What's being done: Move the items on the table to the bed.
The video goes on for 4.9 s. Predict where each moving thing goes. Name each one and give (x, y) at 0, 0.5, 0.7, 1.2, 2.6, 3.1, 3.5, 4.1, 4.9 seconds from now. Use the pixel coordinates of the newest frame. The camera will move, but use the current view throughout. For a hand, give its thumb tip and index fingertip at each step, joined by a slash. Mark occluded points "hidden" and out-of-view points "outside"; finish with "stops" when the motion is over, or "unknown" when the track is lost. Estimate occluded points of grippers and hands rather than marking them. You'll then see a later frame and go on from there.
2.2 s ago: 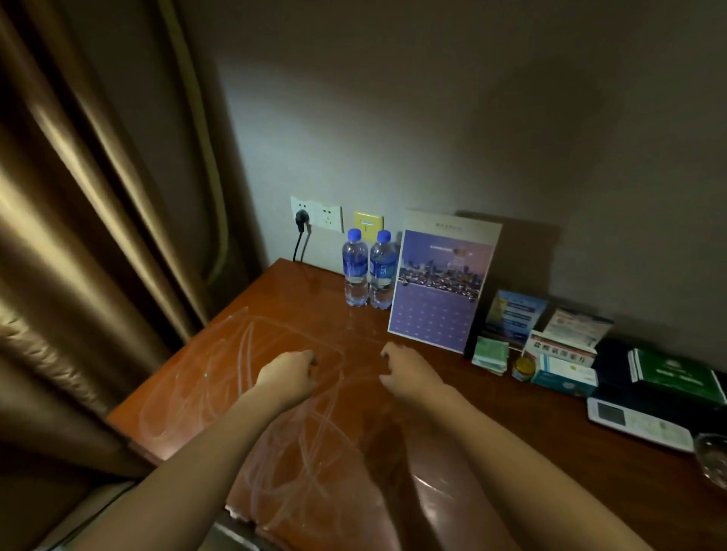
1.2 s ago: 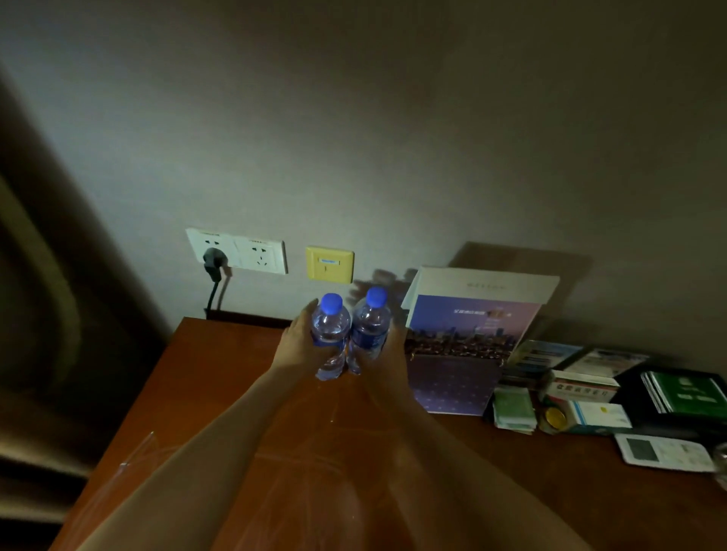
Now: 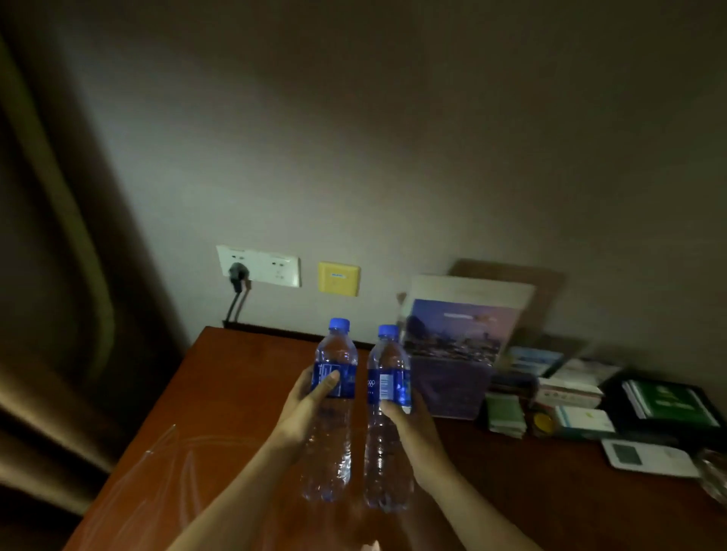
water bottle with blue label: (332, 409) outside outside hidden hidden hidden hidden hidden hidden
water bottle with blue label: (389, 417) outside outside hidden hidden hidden hidden hidden hidden
left hand: (346, 378)/(340, 364) outside outside unknown
right hand: (382, 403)/(389, 385) outside unknown

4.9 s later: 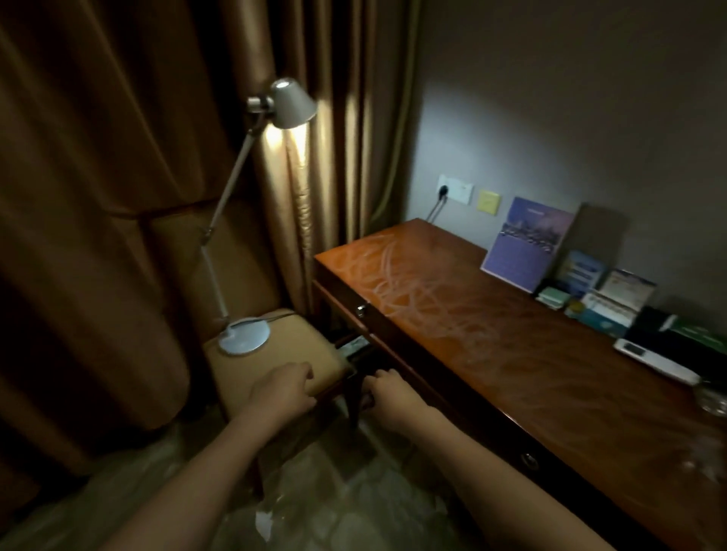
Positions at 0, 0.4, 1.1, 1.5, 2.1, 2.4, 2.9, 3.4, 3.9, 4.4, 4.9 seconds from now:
purple desk calendar: (528, 244) (528, 244) (528, 244) (528, 244) (528, 247) (526, 241) (513, 225) (537, 244) (673, 431) hidden hidden
black razor: hidden hidden hidden hidden hidden (540, 291) (539, 281) (580, 305) outside hidden hidden
left hand: (317, 390)/(313, 366) (384, 308)/(384, 300) (455, 264)/(454, 259) (491, 249)/(488, 246) (497, 252)/(496, 257) (493, 249)/(495, 250) (481, 234)/(484, 236) (500, 242)/(505, 245) (607, 392)/(617, 413) unknown
right hand: (365, 401)/(365, 387) (422, 335)/(430, 326) (498, 286)/(502, 287) (532, 276)/(534, 282) (538, 284)/(539, 290) (535, 290)/(531, 293) (529, 282)/(528, 286) (566, 315)/(567, 312) outside unknown

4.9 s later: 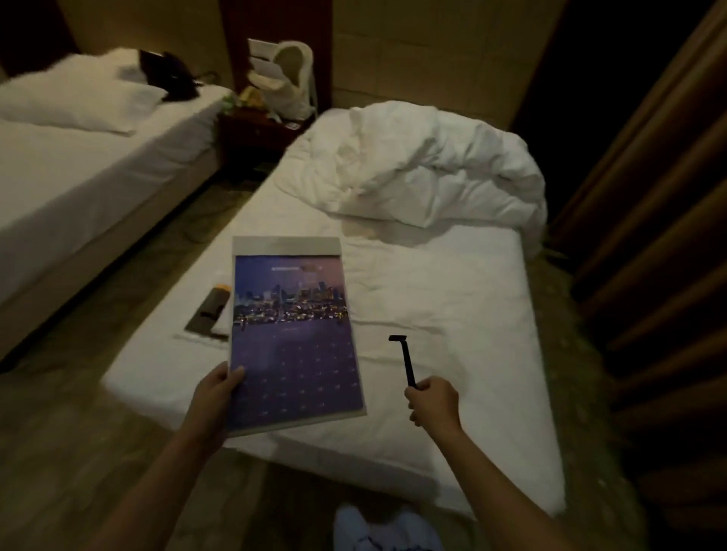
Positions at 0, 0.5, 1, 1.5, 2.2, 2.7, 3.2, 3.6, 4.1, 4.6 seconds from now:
purple desk calendar: (293, 334) (376, 311) (376, 328) stops
black razor: (407, 360) (430, 316) (396, 318) (384, 319) stops
left hand: (250, 363)/(261, 361) (342, 314)/(350, 315) (347, 325)/(346, 329) (339, 321)/(336, 322) (427, 337)/(434, 331) outside unknown
right hand: (410, 390)/(413, 394) (433, 332)/(434, 332) (399, 326)/(402, 328) (399, 323)/(400, 325) (501, 441)/(503, 445) outside unknown

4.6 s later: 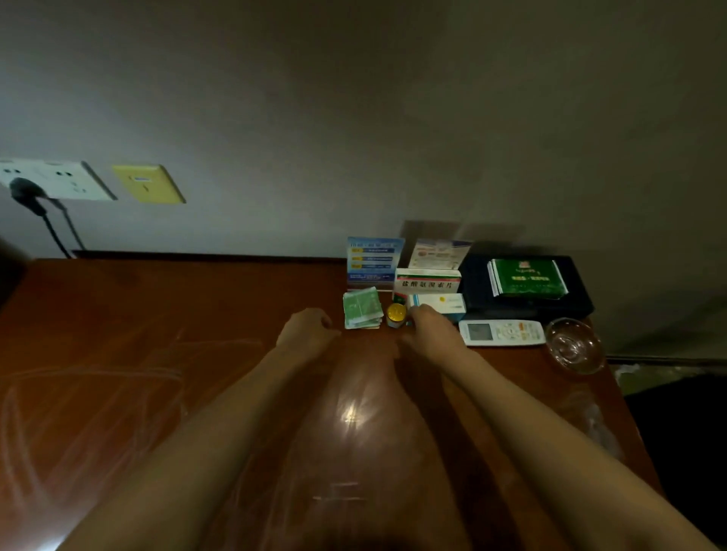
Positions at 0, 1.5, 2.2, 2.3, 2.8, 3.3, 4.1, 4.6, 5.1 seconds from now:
stack of green packets: (362, 308) (355, 338) outside outside hidden hidden hidden hidden hidden
small jar with gold lid: (396, 315) (418, 341) outside outside hidden hidden hidden hidden hidden
left hand: (337, 325)/(331, 321) (358, 339)/(347, 332) outside outside unknown
right hand: (401, 330)/(405, 316) (407, 351)/(413, 319) outside outside unknown

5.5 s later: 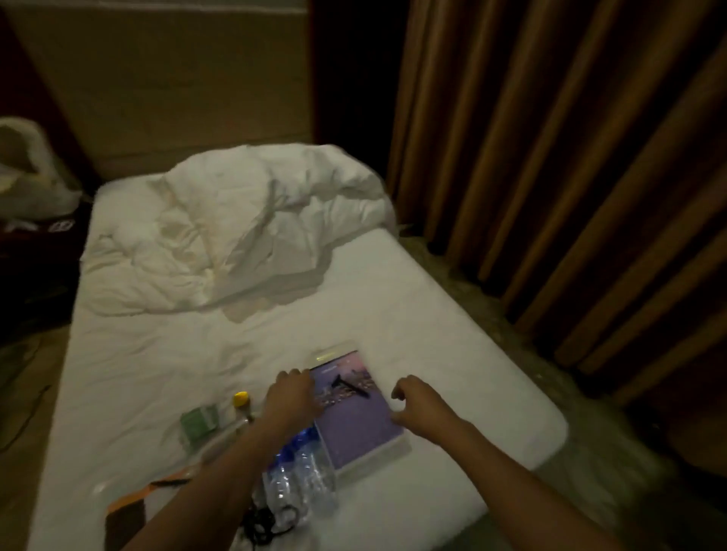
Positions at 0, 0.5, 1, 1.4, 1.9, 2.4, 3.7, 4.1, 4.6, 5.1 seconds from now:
left hand: (320, 397)/(311, 378) outside unknown
right hand: (389, 414)/(392, 392) outside unknown

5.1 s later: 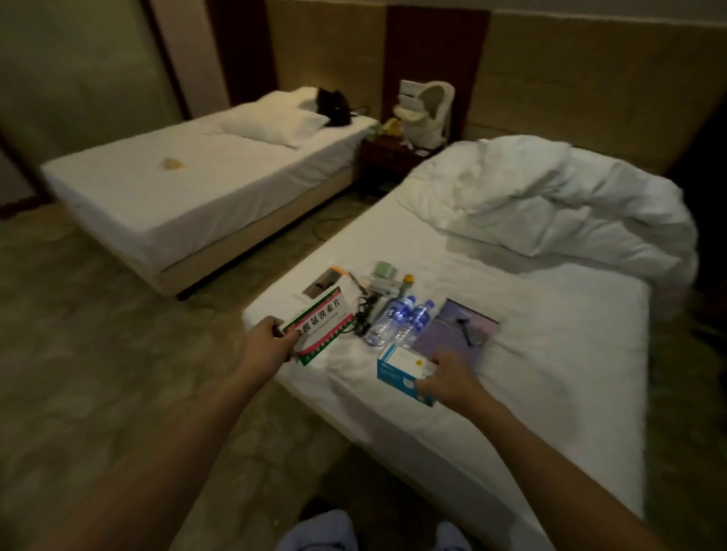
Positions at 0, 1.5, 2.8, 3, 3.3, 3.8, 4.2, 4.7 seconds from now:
white medicine box with red and green trim: (320, 324) (430, 330) hidden hidden hidden hidden hidden hidden
teal and white medicine box: (406, 373) (456, 344) hidden hidden hidden hidden hidden hidden
left hand: (303, 329)/(295, 331) (417, 329)/(416, 329) outside outside unknown
right hand: (413, 381)/(425, 363) (455, 341)/(463, 348) outside unknown

